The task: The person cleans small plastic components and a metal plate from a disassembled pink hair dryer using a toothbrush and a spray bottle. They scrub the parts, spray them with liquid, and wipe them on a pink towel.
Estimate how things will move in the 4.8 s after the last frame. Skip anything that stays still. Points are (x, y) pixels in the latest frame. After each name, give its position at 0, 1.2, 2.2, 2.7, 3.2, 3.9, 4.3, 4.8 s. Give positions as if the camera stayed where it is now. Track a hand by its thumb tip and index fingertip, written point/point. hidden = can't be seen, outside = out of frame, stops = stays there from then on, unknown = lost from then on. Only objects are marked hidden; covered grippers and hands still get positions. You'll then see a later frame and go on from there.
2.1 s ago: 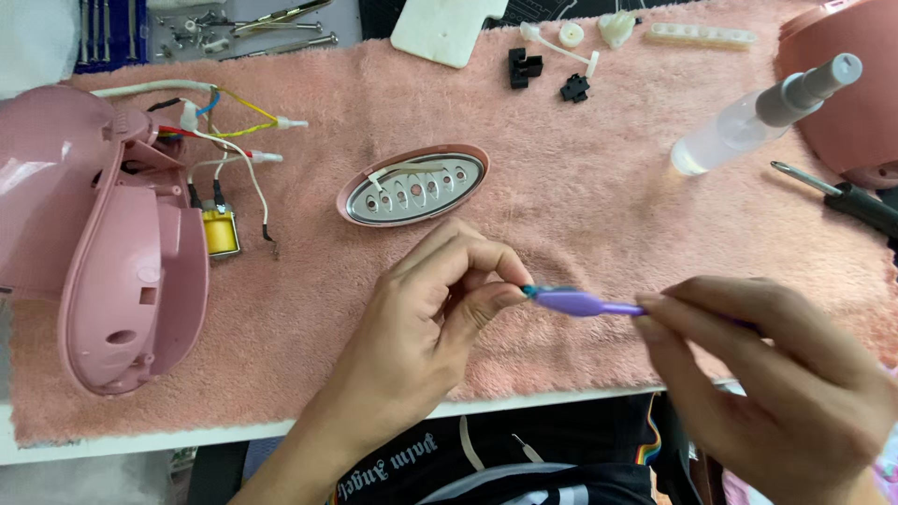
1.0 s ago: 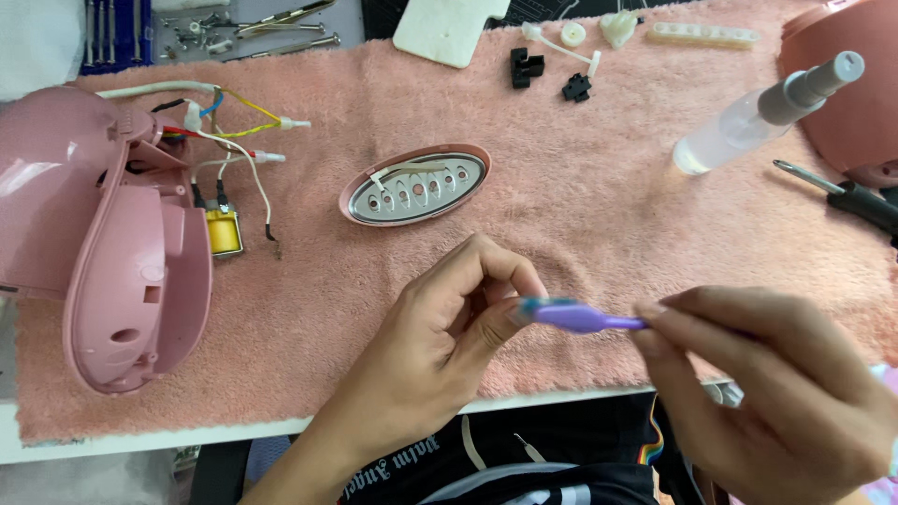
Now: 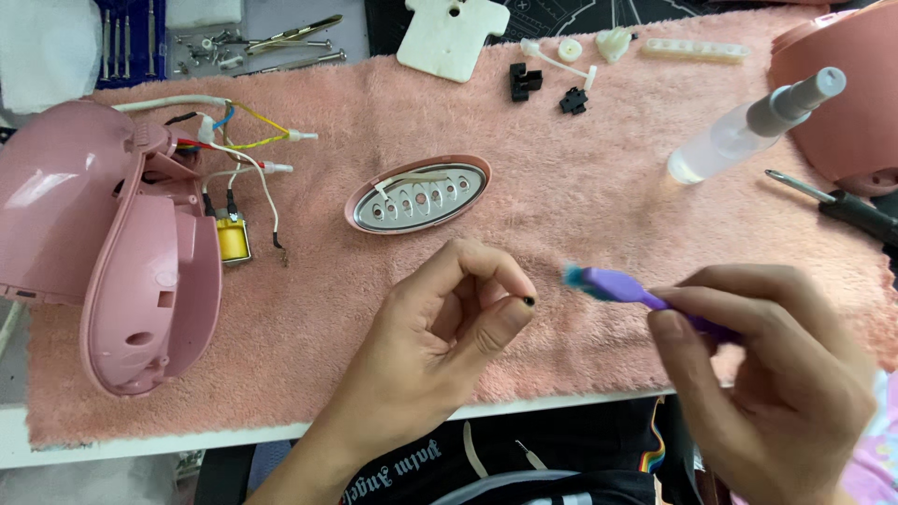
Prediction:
purple toothbrush: (676, 311) (668, 335) (678, 353) (674, 352) (700, 276) (575, 143) (637, 219) (606, 303)
tiny black rubber cap: (529, 300) (586, 348) (600, 373) hidden hidden hidden (545, 110) (545, 110)
left hand: (528, 308)/(524, 299) (576, 369)/(588, 334) (597, 382)/(602, 367) (604, 369)/(602, 365) (571, 357)/(588, 269) (448, 340)/(472, 296) (472, 309)/(463, 292) (484, 303)/(485, 282)
right hand: (658, 301)/(669, 299) (601, 353)/(583, 374) (611, 374)/(574, 382) (606, 374)/(560, 388) (632, 282)/(608, 294) (538, 126)/(542, 120) (570, 214)/(586, 159) (560, 304)/(551, 287)

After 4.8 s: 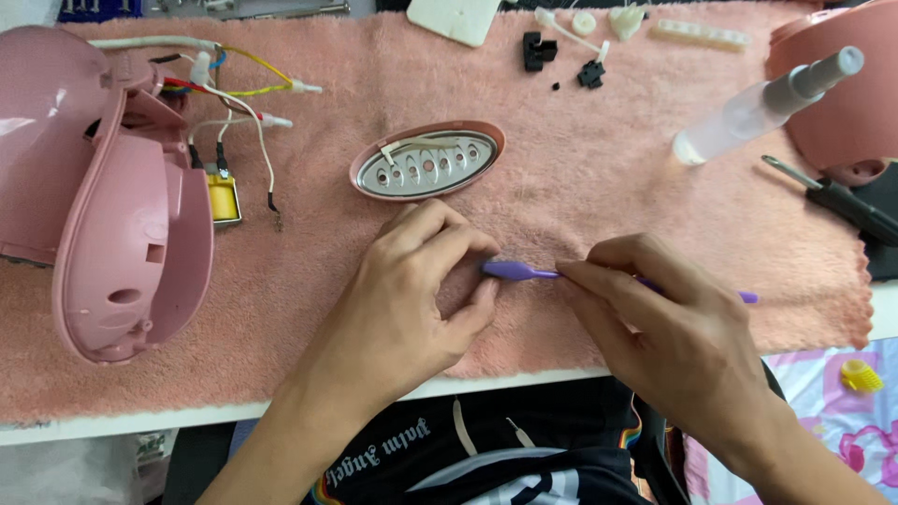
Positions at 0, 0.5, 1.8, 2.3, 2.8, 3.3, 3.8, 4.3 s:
purple toothbrush: (617, 282) (618, 293) (670, 299) (675, 307) (689, 309) (661, 322) (658, 316) (684, 269)
tiny black rubber cap: hidden hidden (574, 258) hidden hidden hidden hidden (516, 270)
left hand: (494, 280)/(497, 258) (484, 287)/(495, 258) (584, 272)/(594, 213) (565, 266)/(565, 253) (544, 299)/(539, 276) (532, 296)/(530, 276) (544, 297)/(545, 277) (512, 272)/(525, 266)
right hand: (571, 283)/(562, 265) (578, 292)/(568, 290) (639, 288)/(635, 317) (635, 290)/(634, 307) (650, 299)/(658, 285) (621, 310)/(633, 297) (618, 312)/(637, 304) (655, 258)/(683, 253)

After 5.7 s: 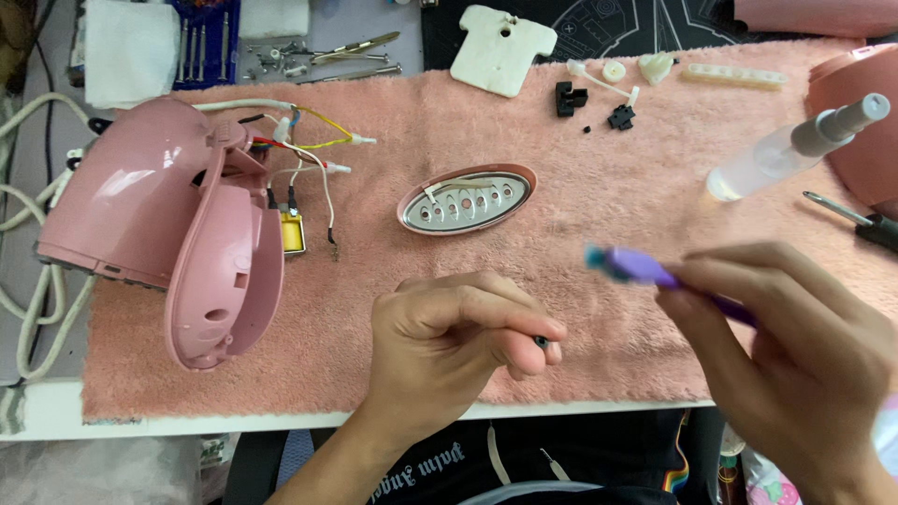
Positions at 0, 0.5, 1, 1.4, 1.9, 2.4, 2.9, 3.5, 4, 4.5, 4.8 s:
purple toothbrush: (716, 302) (687, 351) (677, 338) (681, 341) (673, 340) (678, 349) (683, 351) (709, 355) (694, 350) (701, 268) (678, 265)
left hand: (542, 340)/(553, 334) (543, 324)/(548, 326) (541, 326)/(543, 326) (544, 325)/(549, 329) (541, 322)/(549, 317) (547, 322)/(552, 319) (535, 315)/(551, 312) (535, 337)/(543, 323) (549, 334)/(551, 326) (526, 335)/(549, 334) (532, 331)/(547, 333)
right hand: (662, 283)/(676, 274) (641, 353)/(645, 325) (649, 345)/(638, 309) (649, 347)/(640, 316) (643, 347)/(628, 316) (638, 360)/(632, 331) (645, 354)/(634, 331) (668, 357)/(665, 325) (650, 363)/(641, 333) (645, 257)/(640, 239) (634, 253)/(629, 227)

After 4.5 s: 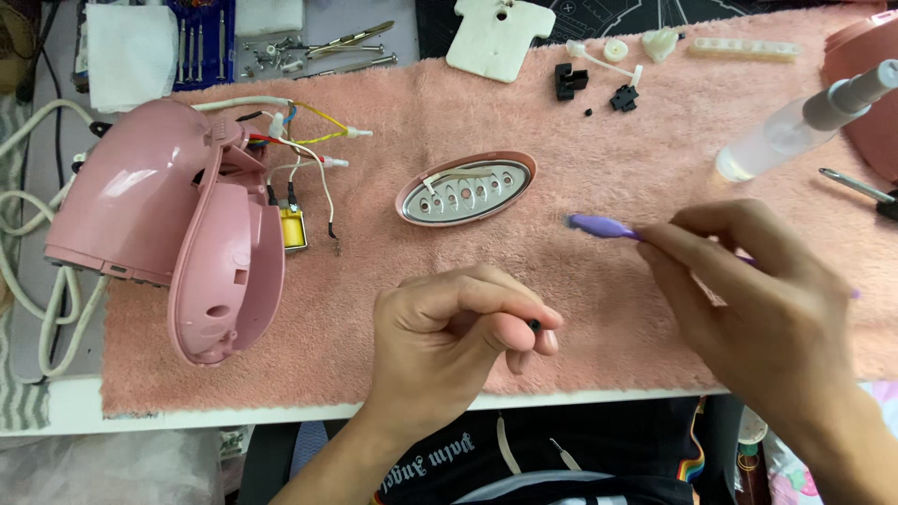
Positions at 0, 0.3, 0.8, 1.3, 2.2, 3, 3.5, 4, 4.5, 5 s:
purple toothbrush: (709, 252) (685, 250) (692, 256) stops
tiny black rubber cap: (535, 325) (533, 324) (582, 346) (610, 332) (598, 332) (586, 336) (576, 316) (580, 309) (590, 322) (605, 331)
left hand: (520, 325)/(547, 323) (527, 321)/(545, 323) (573, 351)/(588, 321) (606, 346)/(602, 328) (587, 340)/(589, 332) (581, 342)/(583, 345) (570, 321)/(565, 326) (579, 314)/(574, 324) (583, 328)/(581, 327) (599, 337)/(596, 339)
right hand: (650, 243)/(645, 224) (639, 239)/(633, 212) (595, 365)/(560, 338) (618, 338)/(623, 347) (608, 337)/(606, 344) (598, 345)/(591, 363) (591, 336)/(590, 322) (588, 343)/(579, 321) (594, 346)/(584, 333) (608, 344)/(603, 340)

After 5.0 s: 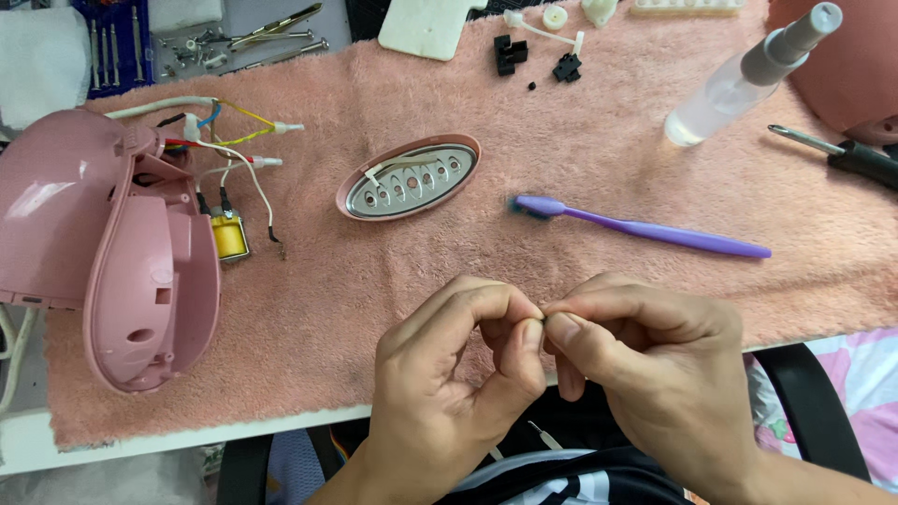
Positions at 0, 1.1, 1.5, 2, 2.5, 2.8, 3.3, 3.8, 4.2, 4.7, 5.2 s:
tiny black rubber cap: (544, 317) (527, 304) (533, 307) (530, 302) (529, 304) (523, 304) (525, 311) (528, 309) stops
left hand: (533, 325)/(531, 328) (521, 307)/(525, 327) (527, 315)/(526, 322) (525, 311)/(526, 318) (522, 313)/(524, 308) (516, 312)/(515, 315) (518, 318)/(519, 320) (524, 321)/(525, 311) stops
right hand: (553, 329)/(547, 325) (541, 326)/(522, 306) (543, 310)/(534, 312) (541, 308)/(533, 313) (538, 313)/(525, 301) (533, 312)/(525, 310) (535, 313)/(519, 323) (539, 313)/(520, 313) (537, 313)/(521, 317) (536, 319)/(528, 314) (537, 318)/(529, 296)

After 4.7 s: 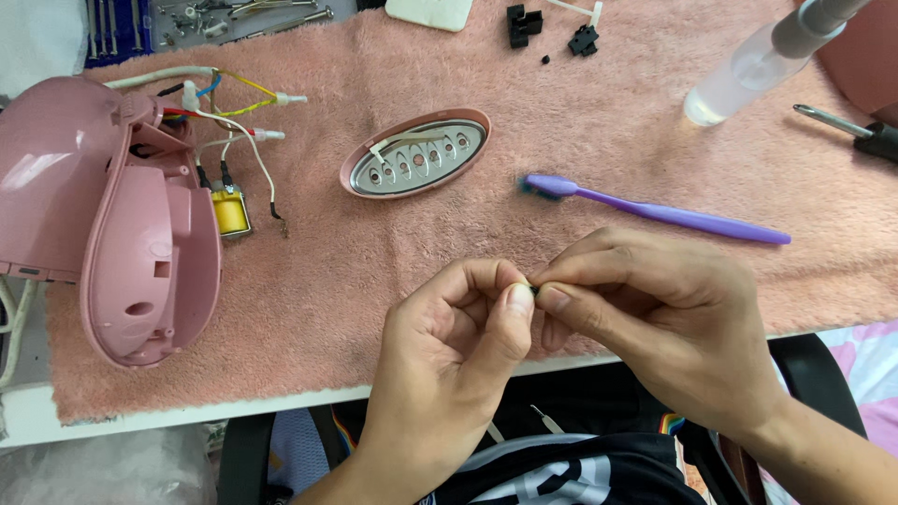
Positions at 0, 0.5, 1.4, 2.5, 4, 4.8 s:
tiny black rubber cap: (535, 290) (540, 288) (582, 305) (530, 304) (600, 280) hidden
left hand: (527, 298)/(533, 297) (529, 297)/(537, 294) (567, 320)/(565, 295) (524, 309)/(518, 315) (545, 318)/(575, 311) (448, 254)/(464, 236)
right hand: (545, 301)/(537, 295) (546, 300)/(538, 277) (595, 315)/(567, 314) (546, 317)/(539, 308) (597, 282)/(586, 284) (605, 130)/(604, 178)

